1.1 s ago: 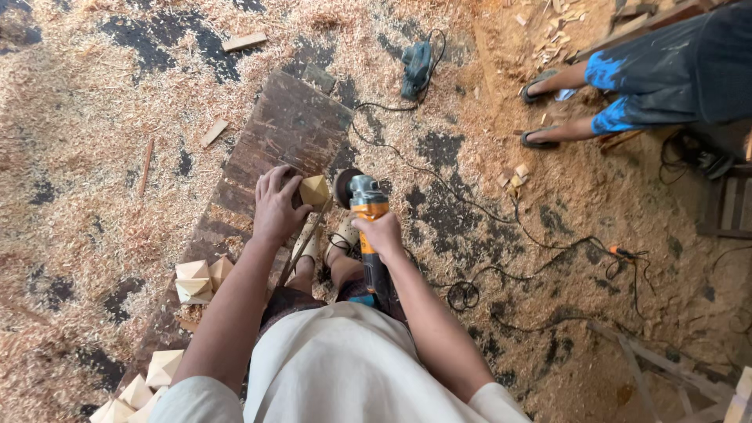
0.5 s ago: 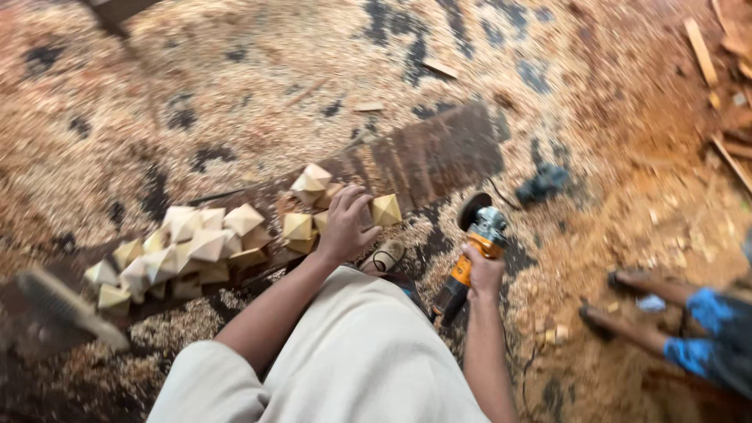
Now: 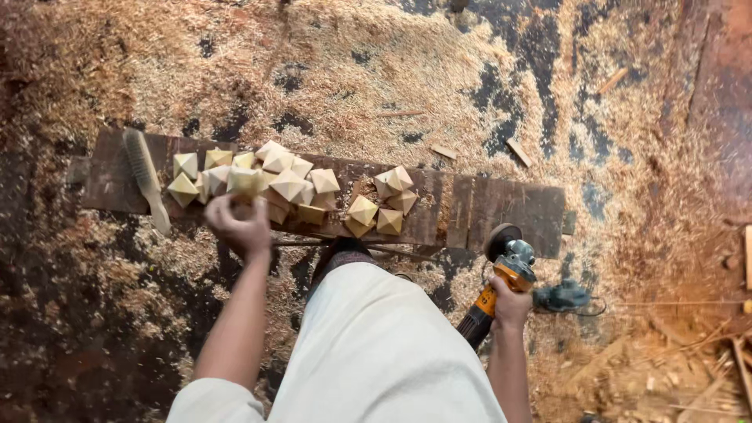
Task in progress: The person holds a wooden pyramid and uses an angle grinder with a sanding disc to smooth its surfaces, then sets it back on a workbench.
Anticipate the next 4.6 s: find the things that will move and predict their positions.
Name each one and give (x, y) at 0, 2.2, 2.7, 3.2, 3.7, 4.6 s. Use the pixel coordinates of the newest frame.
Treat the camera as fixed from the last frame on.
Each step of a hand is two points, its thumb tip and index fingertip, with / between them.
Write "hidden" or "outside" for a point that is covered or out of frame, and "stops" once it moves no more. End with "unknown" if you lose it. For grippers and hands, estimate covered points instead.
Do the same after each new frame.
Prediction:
orange angle grinder: (505, 280) (489, 328) (476, 320) (465, 309) stops
pale wooden pyramid: (398, 179) (481, 256) (474, 248) (470, 254) (470, 258) (467, 252)
left hand: (253, 196)/(229, 194) (488, 274)/(509, 262) (479, 255)/(506, 242) stops
right hand: (492, 276)/(500, 272) (479, 317)/(477, 319) (478, 310)/(472, 306) (473, 306)/(458, 295) (473, 305)/(456, 294) (476, 309)/(460, 299)

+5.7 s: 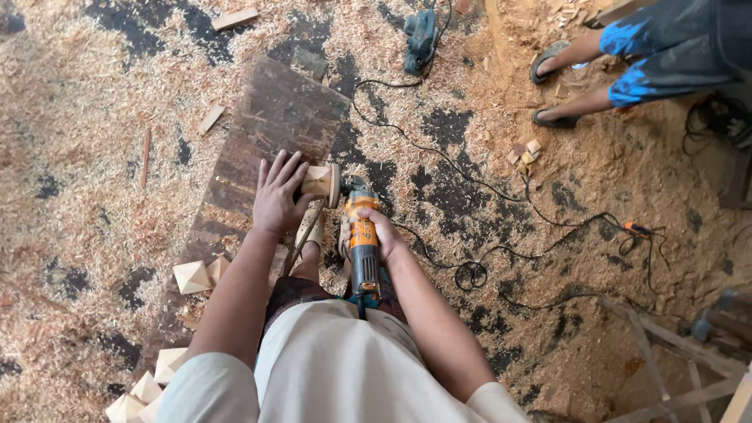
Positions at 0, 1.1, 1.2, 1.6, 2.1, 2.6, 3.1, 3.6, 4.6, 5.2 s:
orange angle grinder: (362, 216) (362, 219) (365, 219) (390, 223) (374, 219) (361, 221) stops
pale wooden pyramid: (316, 180) (316, 181) (317, 179) (302, 181) (313, 185) (314, 186) (315, 189) (304, 190) (315, 191) (317, 193)
left hand: (312, 195)/(306, 162) (311, 196)/(307, 162) (311, 196)/(307, 163) (312, 195)/(286, 167) (312, 202)/(300, 171) (315, 202)/(304, 173) (314, 202)/(304, 173) (284, 196)/(300, 159) (306, 205)/(304, 176) (306, 206)/(305, 177)
right hand: (358, 213)/(344, 217) (359, 216)/(347, 219) (358, 215)/(347, 219) (387, 220)/(374, 223) (369, 218)/(358, 221) (357, 219)/(347, 220) (357, 214)/(347, 215) (364, 218)/(351, 217) (359, 221)/(352, 224) (362, 219)/(352, 223)

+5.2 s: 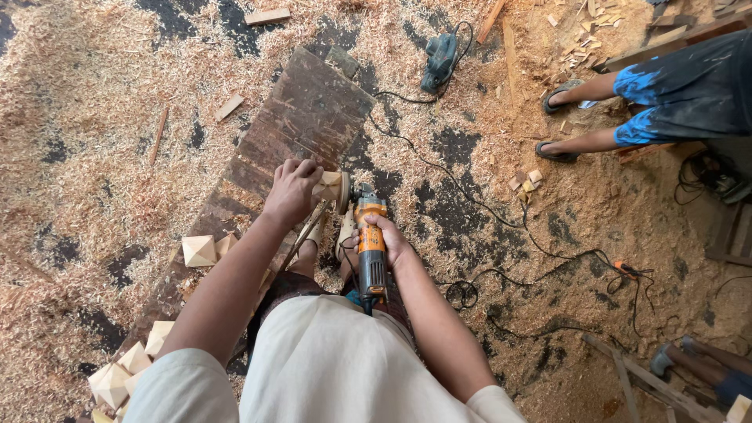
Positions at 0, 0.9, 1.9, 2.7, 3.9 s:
orange angle grinder: (371, 221) (374, 212) (381, 210) (385, 208) (394, 212)
left hand: (317, 198)/(320, 169) (322, 193)/(311, 164) (321, 198)/(314, 165) (319, 197)/(312, 164) (327, 198)/(304, 169)
right hand: (367, 219)/(356, 222) (360, 220)/(369, 214) (365, 219)/(376, 216) (369, 216)/(380, 210) (379, 220)/(386, 217)

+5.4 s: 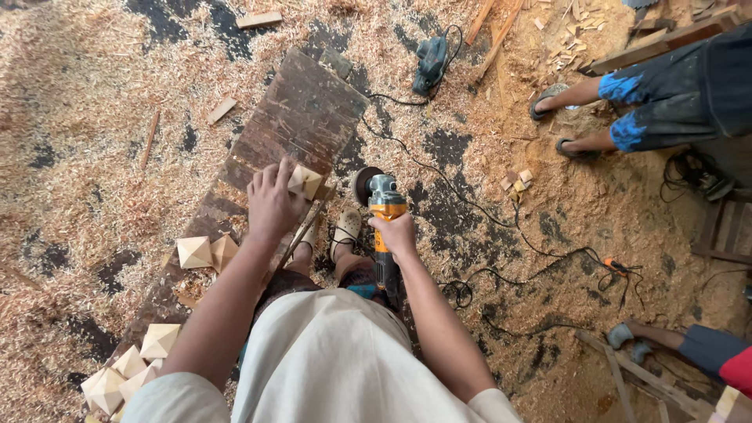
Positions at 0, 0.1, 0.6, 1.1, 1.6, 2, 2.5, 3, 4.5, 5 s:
orange angle grinder: (388, 213) (386, 212) (367, 211) (362, 212) (385, 212) (377, 210) (355, 212) (371, 206) (387, 203) (369, 203)
pale wooden pyramid: (304, 182) (304, 181) (311, 186) (309, 187) (305, 186) (310, 186) (306, 191) (311, 188) (299, 189) (230, 278)
left hand: (298, 195)/(285, 158) (313, 203)/(284, 171) (311, 203)/(298, 176) (311, 201)/(300, 175) (289, 198)/(288, 156) (307, 202)/(295, 173) (305, 201)/(297, 178) (309, 208)/(298, 178) (307, 207)/(286, 185) (252, 278)/(217, 276)
right hand: (372, 222)/(378, 218) (372, 221)/(378, 216) (353, 222)/(362, 213) (347, 223)/(366, 212) (370, 224)/(379, 220) (363, 221)/(369, 214) (343, 225)/(357, 214) (357, 219)/(374, 214) (373, 213)/(376, 209) (357, 215)/(355, 199)

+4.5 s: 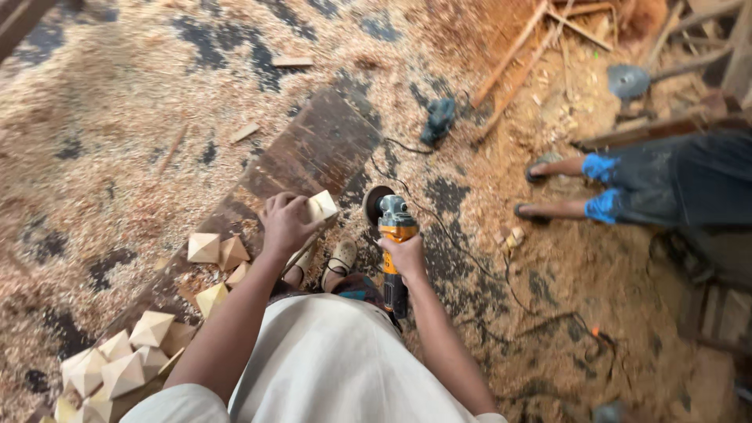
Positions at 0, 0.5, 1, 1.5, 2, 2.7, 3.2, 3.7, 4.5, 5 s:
orange angle grinder: (397, 235) (383, 229) (328, 239) (333, 233) (384, 237) (395, 232) (374, 241) (371, 245) (383, 248) (374, 245)
pale wooden pyramid: (321, 207) (240, 277) outside outside outside hidden hidden hidden hidden hidden
pale wooden pyramid: (203, 247) (203, 247) (203, 247) (203, 247) (220, 249) (341, 195) (343, 196) (342, 198) (334, 188) (340, 200)
left hand: (324, 226)/(308, 203) (258, 283)/(225, 276) outside (103, 371)/(72, 378) (233, 259)/(199, 251) (335, 204)/(342, 177) (335, 208)/(342, 180) (336, 205)/(345, 180) (338, 209)/(328, 170) (333, 208)/(337, 182)
right hand: (382, 241)/(386, 239) (370, 238)/(370, 224) (319, 255)/(317, 238) (320, 248)/(320, 238) (373, 255)/(373, 243) (392, 226)/(384, 226) (375, 231)/(359, 236) (372, 232)/(357, 241) (384, 238)/(367, 243) (375, 235)/(364, 244)

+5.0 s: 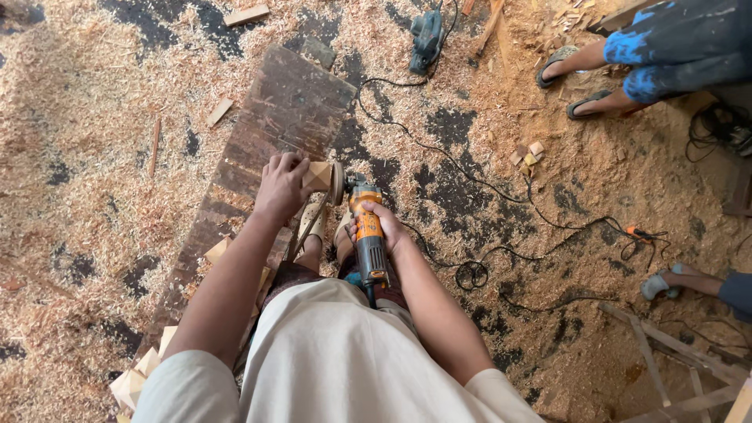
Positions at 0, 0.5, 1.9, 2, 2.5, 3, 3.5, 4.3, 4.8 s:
pale wooden pyramid: (318, 176) (318, 179) (318, 175) (319, 175) (319, 176) (319, 178) (298, 167) (314, 178) (315, 179)
left hand: (310, 191)/(307, 161) (309, 192)/(309, 162) (309, 188)/(307, 159) (309, 188)/(310, 158) (308, 189)/(312, 161) (308, 191)/(311, 162) (304, 191)/(280, 157) (305, 194)/(307, 164) (305, 194)/(308, 164)

